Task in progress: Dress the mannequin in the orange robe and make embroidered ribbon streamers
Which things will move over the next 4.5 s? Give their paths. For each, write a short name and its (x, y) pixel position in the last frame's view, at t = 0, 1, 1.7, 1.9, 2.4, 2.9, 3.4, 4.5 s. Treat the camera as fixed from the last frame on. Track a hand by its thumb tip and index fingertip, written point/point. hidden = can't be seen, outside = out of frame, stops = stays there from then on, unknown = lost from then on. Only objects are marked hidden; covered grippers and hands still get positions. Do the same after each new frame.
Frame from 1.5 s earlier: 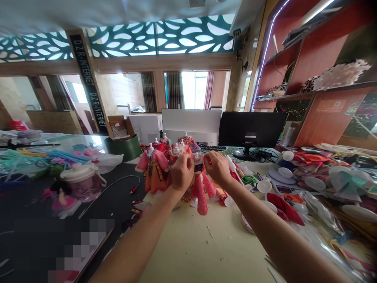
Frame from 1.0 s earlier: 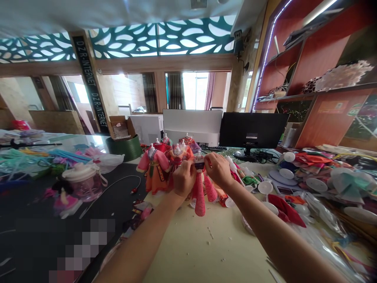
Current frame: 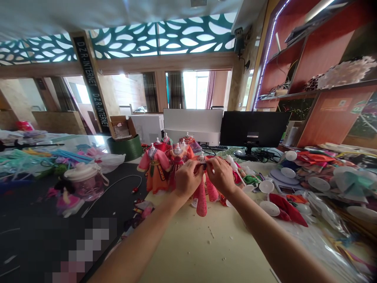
left hand: (199, 164)/(199, 164) (203, 161)/(203, 154) (203, 161)/(202, 154) (202, 161)/(202, 154) (202, 161)/(202, 155) (194, 172)/(193, 170) (196, 176)/(199, 178) (201, 180)/(202, 180)
right hand: (209, 163)/(207, 165) (209, 164)/(206, 165) (210, 159)/(206, 154) (211, 155)/(206, 155) (212, 161)/(209, 161) (213, 169)/(210, 166) (207, 174)/(204, 179) (200, 168)/(199, 171)

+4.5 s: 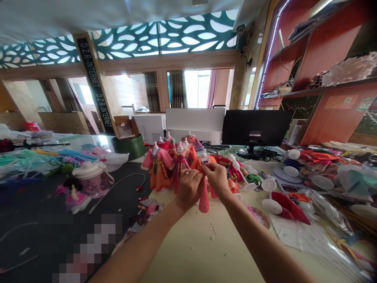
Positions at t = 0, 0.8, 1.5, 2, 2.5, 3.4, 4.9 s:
left hand: (204, 178)/(205, 177) (200, 160)/(205, 160) (202, 163)/(207, 162) (200, 165)/(206, 162) (197, 161)/(203, 158) (203, 159)/(204, 164) (201, 164)/(199, 157)
right hand: (203, 166)/(202, 169) (204, 165)/(203, 168) (205, 165)/(203, 168) (205, 165)/(203, 168) (205, 166)/(204, 169) (207, 166)/(203, 166) (210, 159)/(206, 157)

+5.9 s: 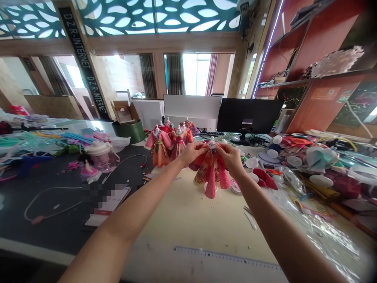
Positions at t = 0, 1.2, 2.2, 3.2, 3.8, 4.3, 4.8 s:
doll mannequin in orange and pink robe: (211, 166) (209, 172) (222, 176) (225, 175) (225, 171) stops
left hand: (210, 148)/(210, 149) (209, 152)/(209, 151) (221, 156)/(220, 157) (211, 166)/(209, 165) (223, 171)/(220, 178) (224, 176)/(219, 179) (225, 176)/(223, 177)
right hand: (216, 146)/(214, 147) (217, 149)/(214, 151) (228, 154)/(225, 153) (243, 168)/(240, 167) (229, 173)/(230, 175) (229, 174)/(231, 177) unknown

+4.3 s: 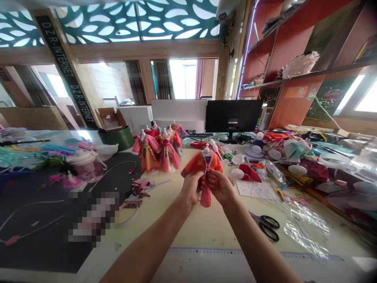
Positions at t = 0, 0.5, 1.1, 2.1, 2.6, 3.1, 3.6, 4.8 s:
left hand: (206, 173)/(201, 177) (207, 173)/(205, 173) (194, 164)/(194, 166) (199, 151)/(200, 151) (208, 156)/(212, 151) (208, 156)/(209, 150) (207, 156)/(207, 150) (204, 166)/(203, 148)

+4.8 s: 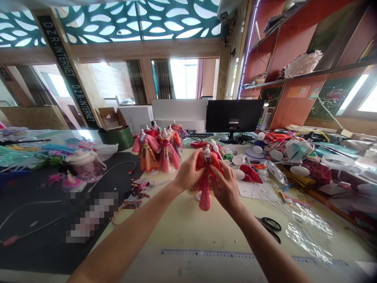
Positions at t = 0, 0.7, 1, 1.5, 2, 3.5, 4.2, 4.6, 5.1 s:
left hand: (205, 167)/(204, 149) (208, 163)/(200, 148) (213, 157)/(207, 147) (211, 159)/(207, 151) (211, 159)/(209, 151) (210, 174)/(204, 180) (211, 174)/(210, 177) stops
right hand: (214, 176)/(209, 166) (216, 168)/(214, 161) (216, 154)/(214, 149) (213, 152)/(209, 152) (213, 151)/(209, 151) (212, 176)/(218, 183) (213, 177)/(215, 182) (214, 176)/(215, 182) (213, 180)/(212, 180)

